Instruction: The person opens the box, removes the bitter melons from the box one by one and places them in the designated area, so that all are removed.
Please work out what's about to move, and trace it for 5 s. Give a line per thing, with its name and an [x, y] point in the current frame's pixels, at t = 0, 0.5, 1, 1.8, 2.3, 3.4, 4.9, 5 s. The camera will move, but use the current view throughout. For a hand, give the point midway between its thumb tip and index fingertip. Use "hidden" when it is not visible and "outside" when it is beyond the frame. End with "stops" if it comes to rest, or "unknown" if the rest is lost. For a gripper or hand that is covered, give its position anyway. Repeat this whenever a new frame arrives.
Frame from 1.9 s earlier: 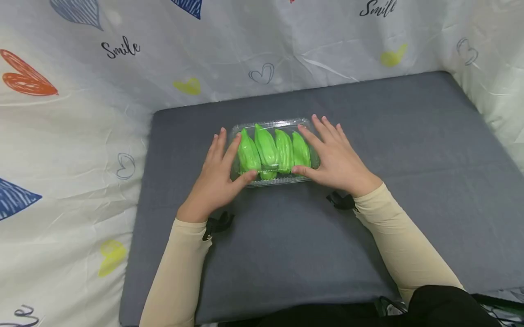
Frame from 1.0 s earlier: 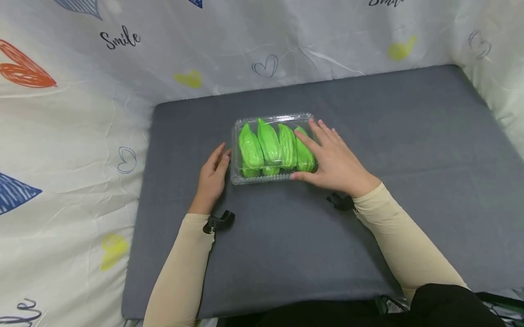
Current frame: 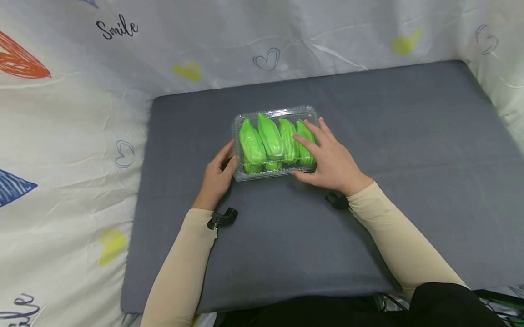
right hand: [291, 155] [297, 154] [302, 154] [306, 157] [312, 157] [317, 143] [329, 114] [330, 112]

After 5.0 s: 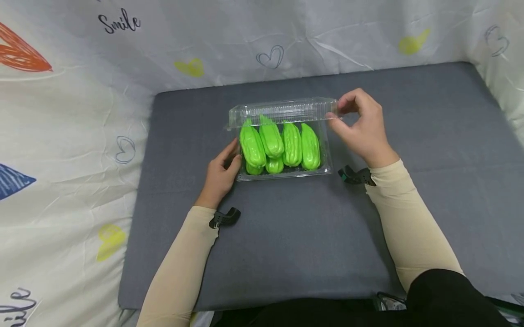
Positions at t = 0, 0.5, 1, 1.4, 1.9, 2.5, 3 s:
clear plastic clamshell box: [282, 140] [283, 136] [281, 134] stops
right hand: [333, 112] [333, 99] [326, 90] [325, 86] [322, 82] [319, 85] [317, 94]

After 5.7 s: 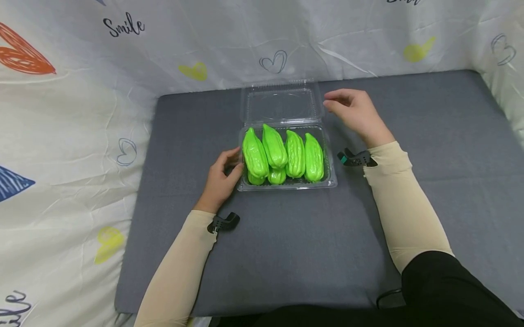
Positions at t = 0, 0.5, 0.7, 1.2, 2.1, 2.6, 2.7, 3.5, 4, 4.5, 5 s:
green bitter melon: [274, 147] [274, 147] [274, 147] [274, 147] [274, 147] [274, 146] [274, 145] [276, 138] [285, 128] [306, 112] [314, 109]
right hand: [322, 99] [305, 110] [300, 115] [285, 129] [271, 140] [269, 142] [270, 142] [274, 138] [288, 127] [307, 110] [315, 105]

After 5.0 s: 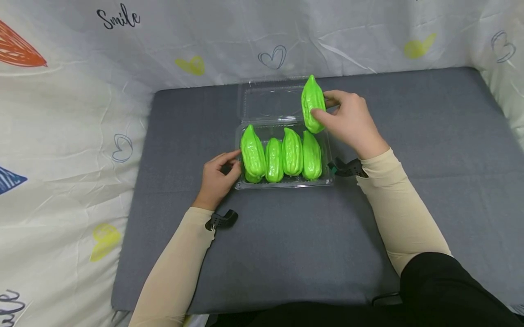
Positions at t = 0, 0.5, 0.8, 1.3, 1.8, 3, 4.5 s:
green bitter melon: [313, 105] [330, 99] [335, 99] [337, 106] [336, 111] stops
right hand: [315, 101] [332, 95] [336, 94] [340, 101] [340, 106] stops

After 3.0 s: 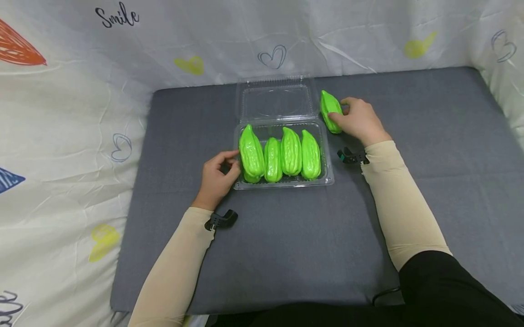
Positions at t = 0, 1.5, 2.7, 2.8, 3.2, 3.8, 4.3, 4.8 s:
right hand: [335, 105] [338, 104] [326, 101] [322, 104] [307, 112] [288, 122] [270, 137] [259, 144]

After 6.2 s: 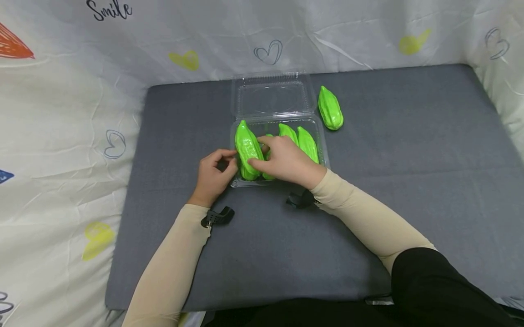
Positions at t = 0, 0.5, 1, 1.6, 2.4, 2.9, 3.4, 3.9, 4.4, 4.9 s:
green bitter melon: [248, 147] [249, 143] [253, 139] [267, 124] [296, 99] [315, 89] [327, 85] [338, 84] [347, 88] [353, 91]
right hand: [249, 152] [252, 147] [257, 143] [272, 127] [300, 103] [317, 91] [329, 86] [341, 85] [351, 86] [358, 90]

